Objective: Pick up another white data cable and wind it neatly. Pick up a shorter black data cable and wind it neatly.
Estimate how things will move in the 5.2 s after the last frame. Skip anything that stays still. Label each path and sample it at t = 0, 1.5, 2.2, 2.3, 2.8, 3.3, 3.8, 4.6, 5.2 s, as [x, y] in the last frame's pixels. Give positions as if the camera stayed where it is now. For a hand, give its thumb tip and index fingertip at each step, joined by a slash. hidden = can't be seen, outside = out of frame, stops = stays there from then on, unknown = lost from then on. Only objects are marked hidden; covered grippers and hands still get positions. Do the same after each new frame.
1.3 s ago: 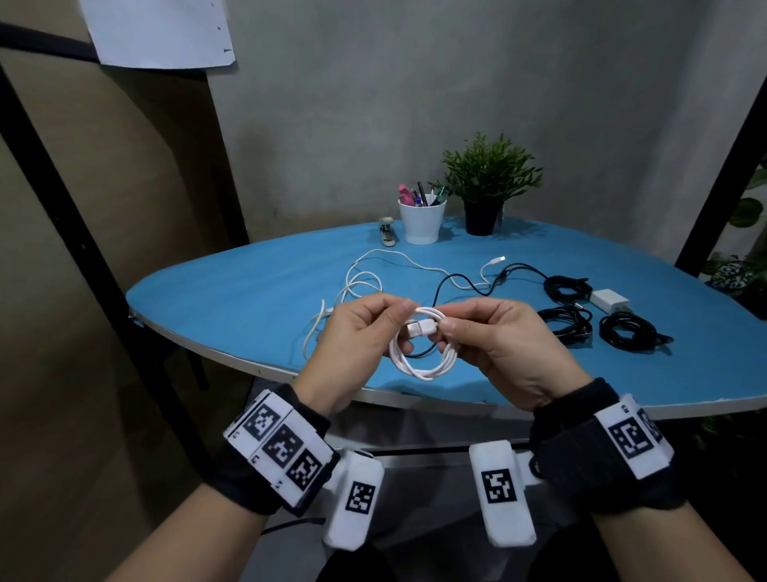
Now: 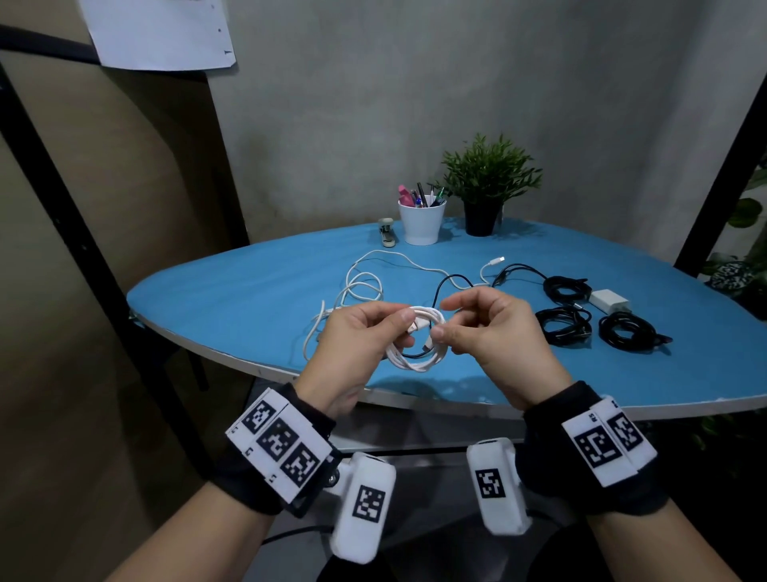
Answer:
small coiled white cable: [417, 338] [428, 352] [497, 324] [501, 324] [530, 300] [533, 288] [512, 306] stops
short black data cable: [461, 280] [461, 280] [461, 280] [461, 280] [467, 265] [481, 231] [512, 180] [524, 249] [517, 234]
left hand: [410, 311]/[417, 311] [434, 340]/[419, 327] [386, 324]/[381, 330] [396, 319]/[387, 326] [395, 299]/[389, 312] [411, 210]/[418, 212] [431, 196]/[436, 194] [492, 321]/[490, 318] [453, 221]/[463, 233]
right hand: [430, 332]/[440, 310] [437, 347]/[440, 337] [506, 311]/[510, 311] [510, 314]/[513, 313] [539, 292]/[542, 293] [544, 286]/[548, 287] [527, 278]/[536, 287] [490, 219]/[485, 223] [515, 218]/[515, 251]

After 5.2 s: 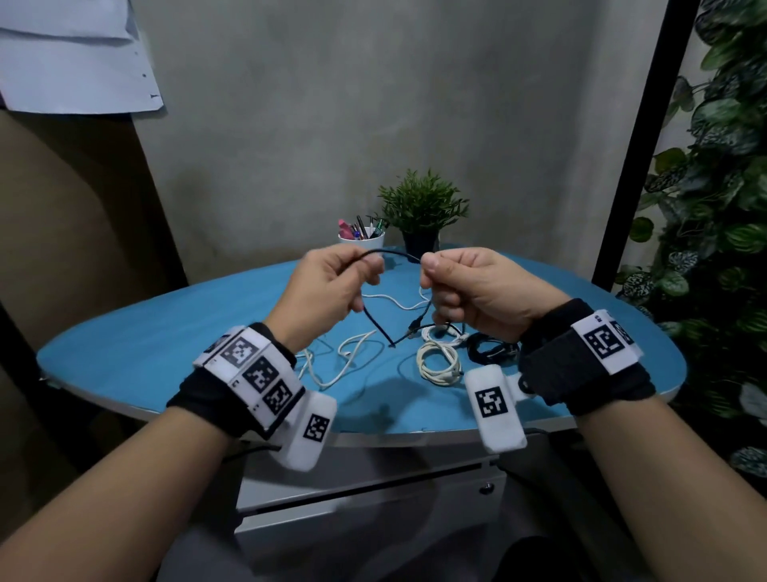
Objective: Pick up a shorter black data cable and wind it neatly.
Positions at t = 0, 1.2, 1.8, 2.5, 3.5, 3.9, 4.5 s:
short black data cable: [393, 282] [362, 320] [397, 343] [353, 392] [361, 359] [339, 364] [311, 392]
left hand: [372, 259]/[381, 270] [375, 278]/[369, 283] [386, 381]/[398, 376] [371, 386]/[375, 392] [370, 418]/[374, 425] [338, 360]/[337, 369] [346, 334]/[344, 362]
right hand: [420, 256]/[425, 286] [414, 301]/[399, 325] [424, 282]/[403, 286] [386, 322]/[377, 332] [399, 298]/[377, 310] [371, 343]/[371, 365] [362, 337]/[343, 358]

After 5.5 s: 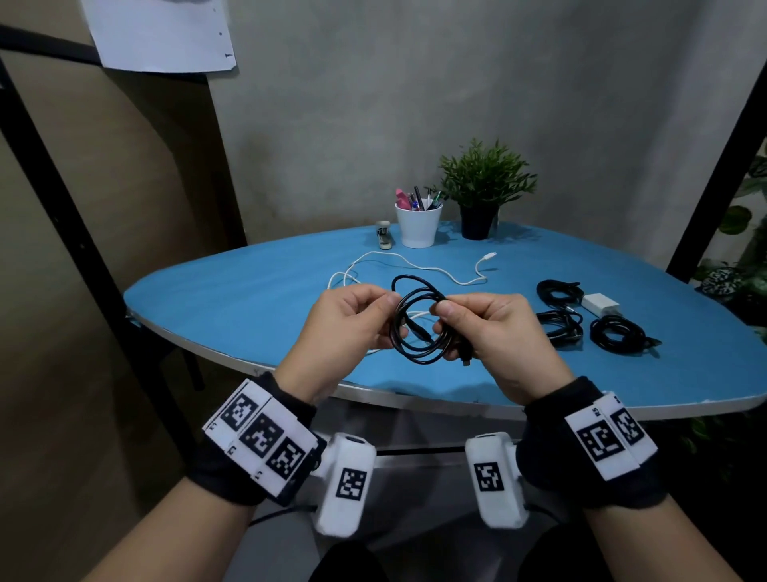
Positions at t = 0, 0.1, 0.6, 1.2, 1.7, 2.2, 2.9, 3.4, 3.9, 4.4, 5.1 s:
short black data cable: [422, 320] [422, 323] [424, 322] [435, 320] [429, 314] [436, 298] [430, 289] [433, 292] [431, 292] [426, 289] [428, 298]
left hand: [394, 296]/[406, 308] [394, 293]/[402, 306] [403, 298]/[414, 318] [427, 360]/[415, 348] [406, 319]/[397, 315] [384, 293]/[386, 296] [401, 299]/[398, 292] [433, 333]/[416, 297] [421, 306]/[433, 293] [406, 295]/[421, 280] [419, 309]/[432, 309]
right hand: [438, 304]/[431, 311] [434, 308]/[427, 317] [436, 303]/[426, 310] [455, 291]/[443, 294] [451, 311]/[435, 298] [463, 294]/[451, 291] [450, 293]/[441, 281] [444, 295]/[436, 284] [439, 301]/[429, 293] [439, 298]/[432, 293] [440, 308]/[434, 301]

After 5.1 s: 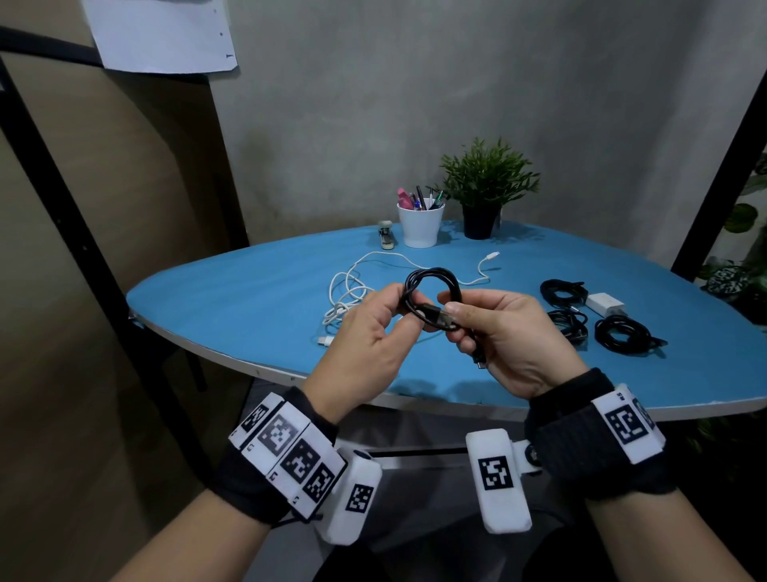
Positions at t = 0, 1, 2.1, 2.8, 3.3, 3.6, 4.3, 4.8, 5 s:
short black data cable: [431, 299] [431, 298] [444, 301] [429, 294] [414, 295] [419, 304] [438, 290] [449, 300] [482, 298]
left hand: [422, 310]/[435, 310] [428, 321]/[423, 322] [433, 333]/[436, 325] [412, 297]/[410, 303] [389, 296]/[393, 291] [394, 310]/[392, 304] [420, 310]/[420, 298] [381, 290]/[383, 296] [370, 311]/[366, 317]
right hand: [443, 309]/[437, 302] [453, 287]/[450, 278] [470, 285]/[462, 278] [450, 297]/[439, 289] [465, 299]/[465, 314] [453, 312]/[459, 319] [442, 297]/[461, 280] [462, 303]/[457, 306] [494, 300]/[488, 302]

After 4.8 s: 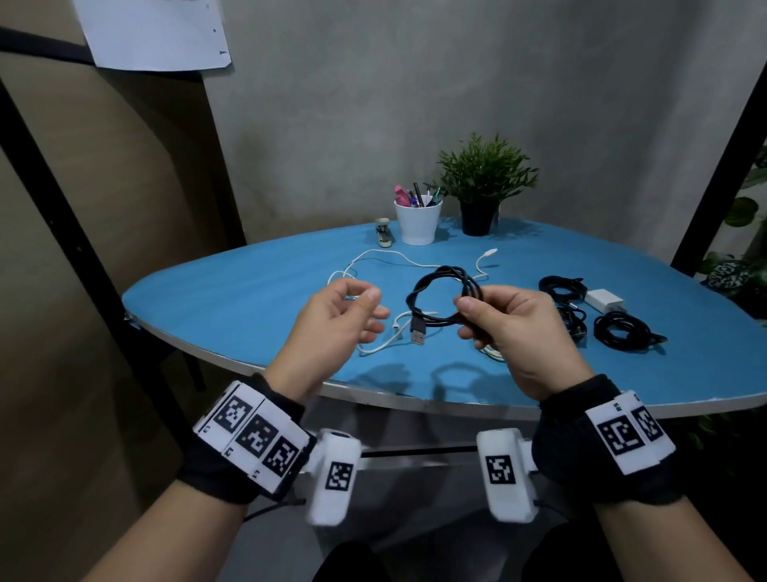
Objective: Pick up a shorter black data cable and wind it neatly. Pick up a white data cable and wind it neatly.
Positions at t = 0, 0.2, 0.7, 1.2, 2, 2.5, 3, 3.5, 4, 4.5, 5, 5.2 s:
short black data cable: [443, 299] [477, 297] [493, 300] [510, 275] [430, 302] stops
long white data cable: [372, 326] [372, 326] [361, 301] [400, 304] [365, 263] [358, 260] [390, 324] [384, 314] [391, 321] [396, 315] [387, 303] [413, 291]
left hand: [376, 288]/[379, 295] [365, 310]/[362, 316] [411, 336]/[397, 316] [390, 313]/[384, 319] [358, 241]/[367, 246] [341, 255]/[352, 261] [383, 353]/[383, 357] [375, 302]/[381, 300] [378, 336]/[388, 329] [373, 315]/[377, 318] [375, 309]/[378, 310] [384, 318]/[392, 321]
right hand: [459, 302]/[454, 304] [491, 298]/[485, 300] [502, 304]/[495, 309] [514, 273]/[509, 282] [470, 293]/[469, 289] [425, 239]/[417, 244] [497, 216]/[461, 210] [416, 297]/[401, 323] [450, 263]/[433, 291] [415, 292]/[403, 297] [424, 289]/[433, 317] [459, 255]/[457, 281]

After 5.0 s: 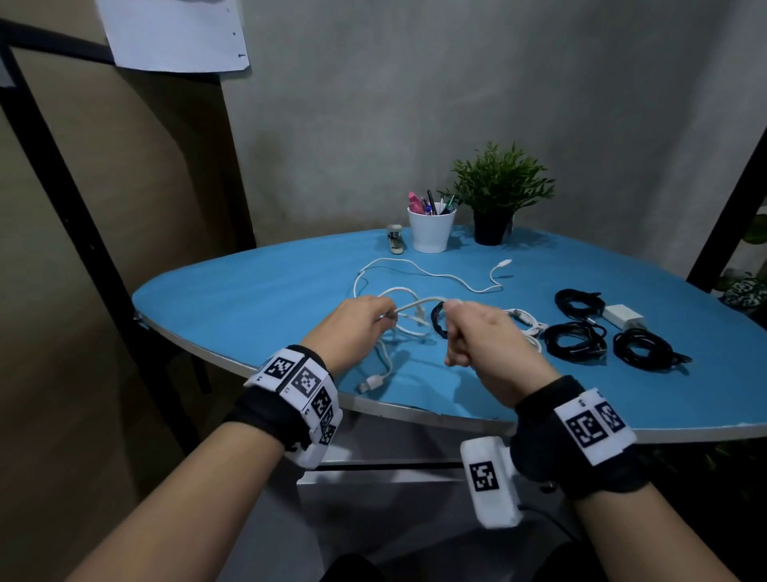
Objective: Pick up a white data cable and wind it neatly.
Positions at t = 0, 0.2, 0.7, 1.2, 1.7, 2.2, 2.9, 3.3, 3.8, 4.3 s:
long white data cable: [407, 314] [435, 304] [467, 323] [466, 286] [503, 269] [509, 281] [488, 296] [506, 291] [452, 318] [484, 303]
left hand: [391, 318]/[394, 320] [400, 328]/[408, 332] [398, 363]/[406, 318] [408, 301]/[408, 278] [423, 355]/[434, 343] [403, 287]/[405, 301] [426, 331]/[451, 322] [430, 359]/[428, 369] [416, 294]/[415, 298] [419, 301]/[428, 296]
right hand: [444, 301]/[454, 330] [483, 268]/[483, 295] [475, 277]/[462, 292] [496, 253]/[484, 275] [585, 210]/[566, 215] [518, 260]/[502, 274] [503, 256]/[492, 282] [493, 271]/[475, 280] [441, 306]/[459, 338] [518, 249]/[518, 301]

